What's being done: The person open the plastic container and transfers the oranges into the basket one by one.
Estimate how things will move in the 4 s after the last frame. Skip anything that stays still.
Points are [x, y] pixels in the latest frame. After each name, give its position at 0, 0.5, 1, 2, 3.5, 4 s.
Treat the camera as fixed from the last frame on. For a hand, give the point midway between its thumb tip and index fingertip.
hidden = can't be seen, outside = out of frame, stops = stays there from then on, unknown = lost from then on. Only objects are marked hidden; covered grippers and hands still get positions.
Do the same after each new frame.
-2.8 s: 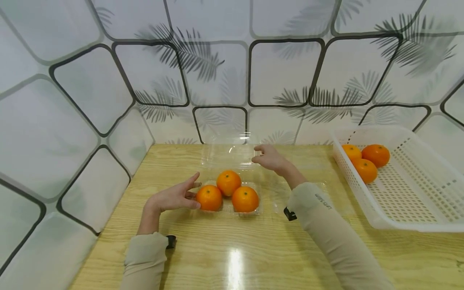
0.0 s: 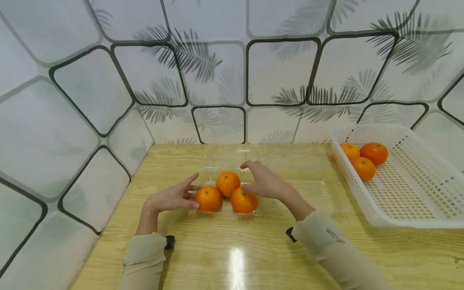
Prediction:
orange: [244, 201] [244, 201] [239, 198] [238, 198] [247, 181] [265, 169]
right hand: [241, 178] [233, 188] [230, 188] [228, 188] [239, 181] [255, 169]

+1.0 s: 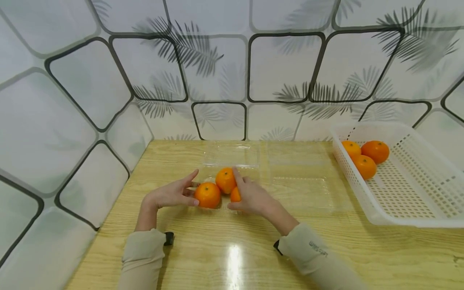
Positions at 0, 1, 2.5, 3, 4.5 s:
orange: [239, 196] [239, 195] [248, 178] [266, 167] [379, 144]
right hand: [231, 185] [228, 185] [240, 178] [256, 166] [368, 138]

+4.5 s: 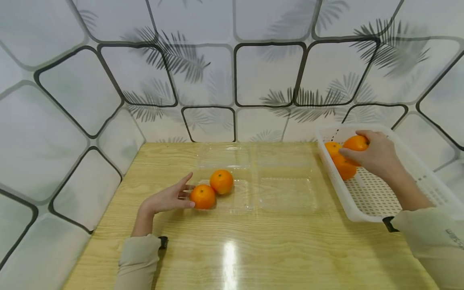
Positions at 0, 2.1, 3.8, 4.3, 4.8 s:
orange: [356, 147] [370, 163] hidden [368, 168] [368, 168]
right hand: [347, 141] [368, 151] unknown

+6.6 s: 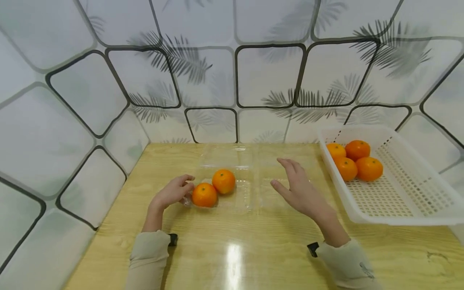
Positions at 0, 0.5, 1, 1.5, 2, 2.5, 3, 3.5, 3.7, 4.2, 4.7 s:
right hand: [275, 170] [276, 175] [277, 177] [278, 178] [277, 180] [273, 183] [259, 182] [231, 181] [223, 182] [212, 186] [219, 187]

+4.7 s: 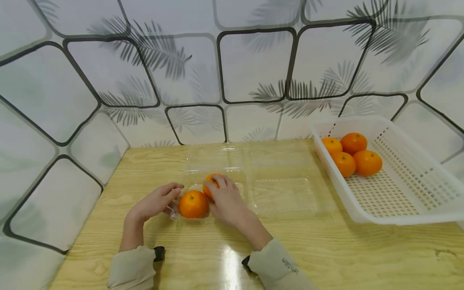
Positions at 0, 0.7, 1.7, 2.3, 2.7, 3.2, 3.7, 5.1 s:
orange: [214, 186] [216, 188] [215, 186] [217, 188] [217, 188] [217, 184] [222, 178] [252, 165]
right hand: [206, 193] [210, 193] [213, 187] [213, 188] [213, 188] [214, 185] [218, 179] [247, 166]

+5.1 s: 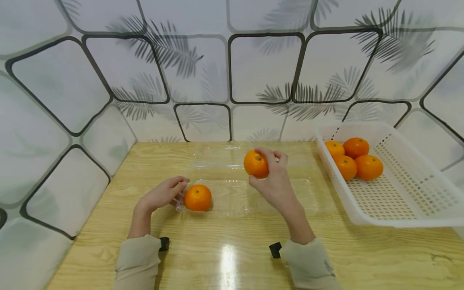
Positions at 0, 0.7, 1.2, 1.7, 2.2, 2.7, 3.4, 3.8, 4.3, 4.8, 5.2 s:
orange: [257, 164] [286, 165] [316, 163] [355, 159] [365, 167] [365, 175] [363, 185] [360, 189] stops
right hand: [252, 165] [282, 165] [313, 162] [347, 158] [360, 164] [360, 173] [355, 184] [354, 189] [354, 189] [355, 189] [357, 185]

